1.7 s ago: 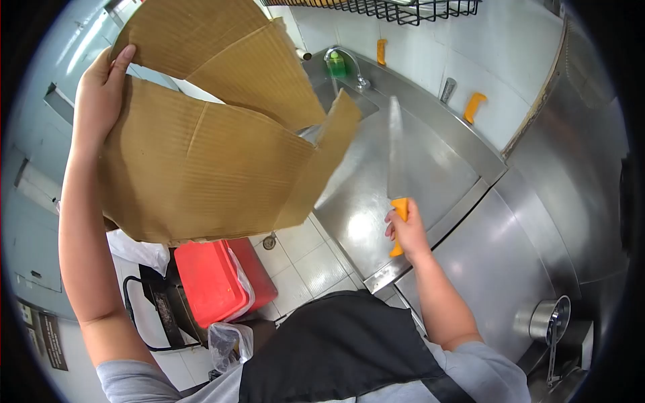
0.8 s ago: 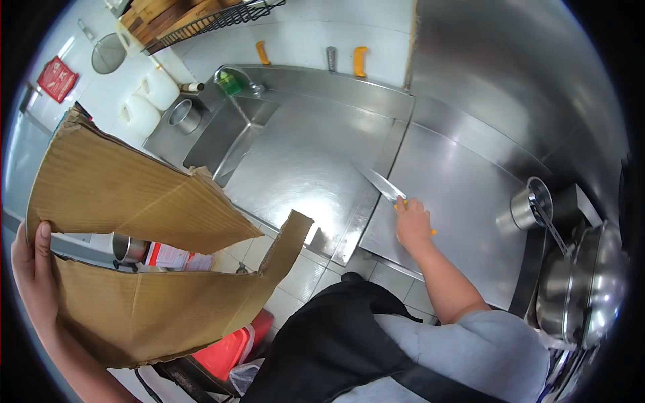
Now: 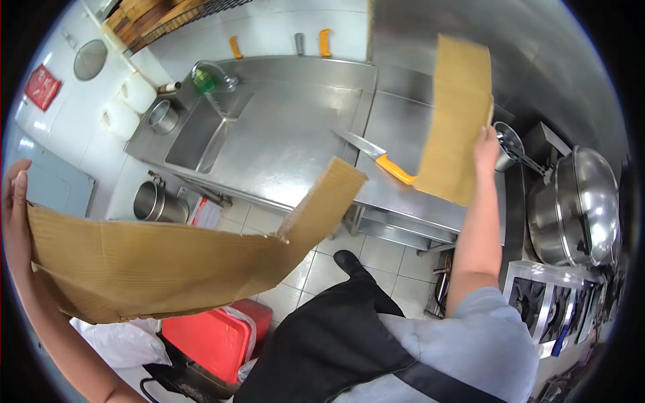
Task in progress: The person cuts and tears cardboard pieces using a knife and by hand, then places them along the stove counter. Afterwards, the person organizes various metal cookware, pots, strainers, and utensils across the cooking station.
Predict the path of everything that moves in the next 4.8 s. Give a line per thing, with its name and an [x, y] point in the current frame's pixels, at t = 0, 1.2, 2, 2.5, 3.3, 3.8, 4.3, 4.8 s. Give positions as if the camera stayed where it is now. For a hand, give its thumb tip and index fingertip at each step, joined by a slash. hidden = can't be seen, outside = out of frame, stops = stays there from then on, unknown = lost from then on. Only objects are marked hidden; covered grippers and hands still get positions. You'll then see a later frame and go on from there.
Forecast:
orange-handled kitchen knife: [375, 154] [375, 154] [375, 154] [375, 154] [375, 154] [353, 145] [362, 147] [187, 250]
large cardboard sheet: [156, 267] [155, 304] [187, 254] [219, 252] [180, 231] [185, 236] [167, 241] [191, 271]
long cardboard strip: [456, 119] [428, 153] stops
small square cardboard piece: [328, 199] [173, 161] [94, 208] [143, 196] [143, 272] [143, 281] [132, 291] [156, 308]
right hand: [484, 127]/[482, 127] [185, 249]/[176, 237] [101, 188]/[124, 159] [146, 151]/[164, 144] [116, 201]/[141, 196] [364, 151]/[365, 133] [382, 165]/[381, 147] [238, 244]/[212, 221]

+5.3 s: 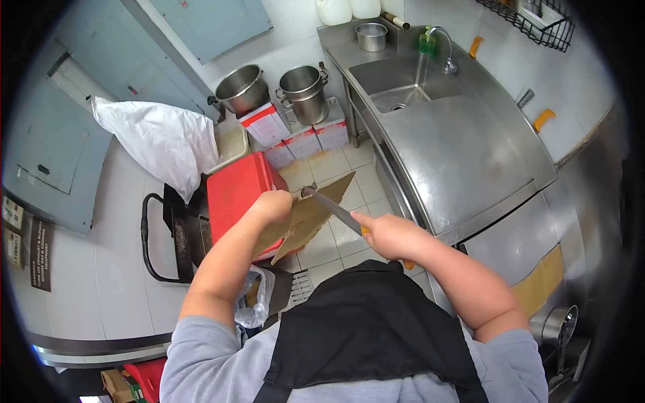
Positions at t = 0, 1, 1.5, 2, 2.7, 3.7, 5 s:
orange-handled kitchen knife: [353, 223] [220, 216] [141, 222] [143, 239] hidden [532, 107] hidden
large cardboard sheet: [307, 217] [264, 204] [183, 197] [184, 209] [197, 198] [219, 170] outside
small square cardboard piece: [270, 238] [213, 254] [159, 254] [150, 272] [152, 261] [172, 236] outside
left hand: [288, 210]/[292, 203] [210, 223]/[207, 223] [151, 223]/[151, 223] [168, 225]/[163, 224] [183, 208]/[179, 212] [127, 179]/[130, 185] outside
right hand: [372, 234]/[360, 212] [267, 230]/[263, 219] [196, 218]/[188, 206] [198, 238]/[189, 225] [205, 230]/[208, 225] [551, 116]/[547, 109] [269, 382]/[267, 379]

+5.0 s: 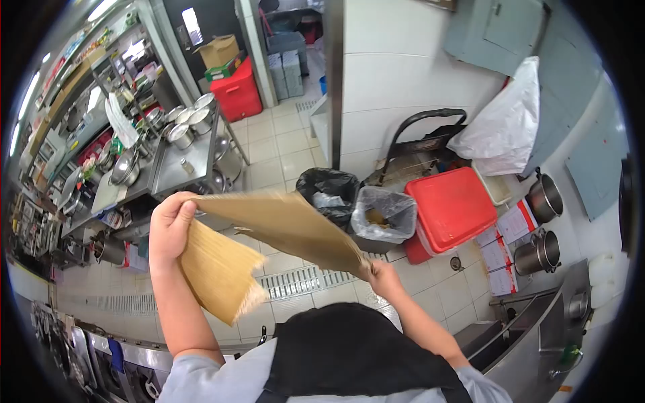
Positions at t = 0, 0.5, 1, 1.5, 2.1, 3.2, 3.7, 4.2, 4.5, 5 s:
large cardboard sheet: [292, 227] [219, 131] [241, 98] [288, 48] outside [411, 42] hidden hidden hidden hidden
small square cardboard piece: [222, 270] [203, 177] [227, 107] [239, 100] [253, 92] [306, 72] [288, 110] [199, 225] [198, 282] [177, 287]
left hand: [194, 200]/[200, 201] [175, 137]/[182, 144] [243, 89]/[243, 87] [243, 86]/[239, 87] [249, 80]/[246, 81] [309, 69]/[310, 68] [296, 102]/[299, 104] [222, 205]/[223, 213] [226, 280]/[228, 285] outside
right hand: [361, 270]/[361, 267] [297, 188]/[310, 166] [264, 90]/[264, 88] [305, 43]/[310, 43] [378, 22]/[381, 13] [307, 79]/[318, 77] [268, 112]/[272, 119] [185, 216]/[194, 224] [186, 259]/[193, 269] [172, 273]/[171, 269]

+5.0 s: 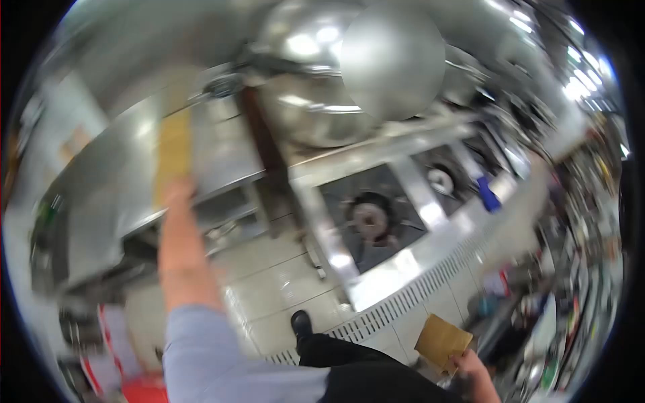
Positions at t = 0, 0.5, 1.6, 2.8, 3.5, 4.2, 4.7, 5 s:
long cardboard strip: [174, 156] [162, 141] [578, 185] [573, 173] [573, 146] [566, 141] [552, 145] [553, 142]
small square cardboard piece: [443, 343] [450, 364] [542, 258] hidden [566, 194] [565, 181] [562, 154] [563, 130]
left hand: [188, 173]/[181, 177] [209, 197]/[205, 196] [575, 177]/[574, 176] [567, 168]/[566, 168] [572, 144]/[571, 144] [562, 141]/[563, 140] [551, 146]/[550, 144] [549, 145]/[548, 143]
right hand: [451, 357]/[453, 357] [450, 375]/[450, 378] [543, 266]/[540, 269] [550, 237]/[549, 242] [567, 196]/[566, 198] [566, 183]/[565, 185] [564, 157]/[564, 158] [567, 133]/[566, 132]

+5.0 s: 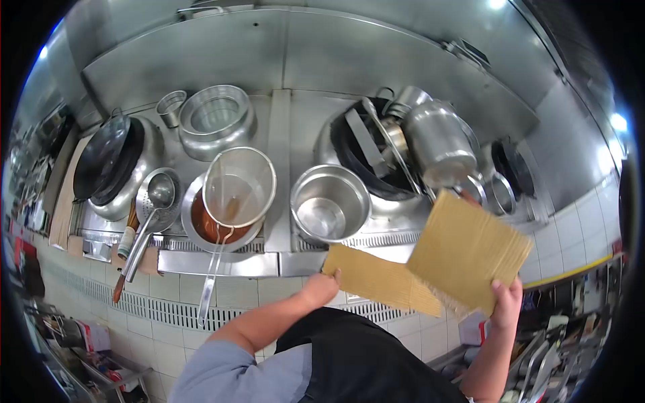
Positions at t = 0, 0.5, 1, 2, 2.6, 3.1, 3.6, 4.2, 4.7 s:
long cardboard strip: [383, 280] [367, 261] [369, 260] [378, 250] [390, 245] [418, 236] [389, 248] [389, 248] [376, 251]
small square cardboard piece: [469, 252] [286, 114] [277, 142] stops
small steel pot: [330, 205] [330, 205] [330, 205] [330, 205] [322, 189] [489, 187] [553, 144] [492, 178] [490, 183]
left hand: [332, 283]/[336, 269] [332, 277]/[328, 261] [333, 281]/[331, 262] [338, 283]/[334, 265] [346, 283]/[338, 263] [352, 281]/[347, 275] [352, 282]/[339, 264] [365, 282]/[343, 266] [323, 269]/[313, 276]
right hand: [494, 283]/[492, 265] [295, 118]/[293, 116] [283, 147]/[283, 149] [389, 270]/[392, 270] [350, 224]/[349, 217] [513, 246]/[516, 230] [556, 180]/[561, 181] [491, 194]/[496, 193] [481, 223]/[482, 228]

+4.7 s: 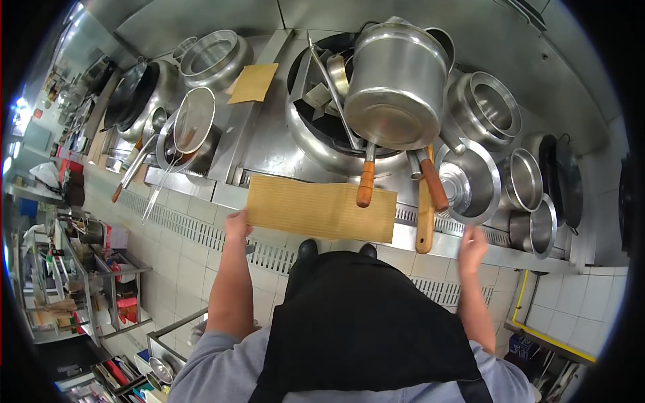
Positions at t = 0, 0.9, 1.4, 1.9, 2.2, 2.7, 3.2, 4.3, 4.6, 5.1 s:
long cardboard strip: [321, 209] [333, 227] [343, 224] [341, 222] [344, 221] [355, 225] stops
tall steel stockpot: [396, 86] [396, 86] [396, 86] [396, 86] [396, 86] [396, 86] [406, 84] [568, 98] [504, 114] [478, 125]
wide-rimmed steel bowl: [466, 181] [466, 181] [466, 181] [466, 181] [466, 181] [469, 188] [490, 199] [485, 202] stops
left hand: [245, 207]/[242, 212] [296, 238]/[311, 200] [306, 238]/[324, 198] [307, 226]/[323, 196] [308, 234]/[321, 196] [347, 100]/[341, 63] [434, 30]/[408, 34] unknown
right hand: [467, 228]/[467, 234] [350, 248]/[351, 208] [366, 253]/[367, 209] [365, 242]/[369, 210] [370, 248]/[376, 212] [455, 225]/[459, 224] [475, 201]/[486, 189] [576, 139]/[591, 144] [503, 137]/[519, 136] [483, 156]/[490, 140]

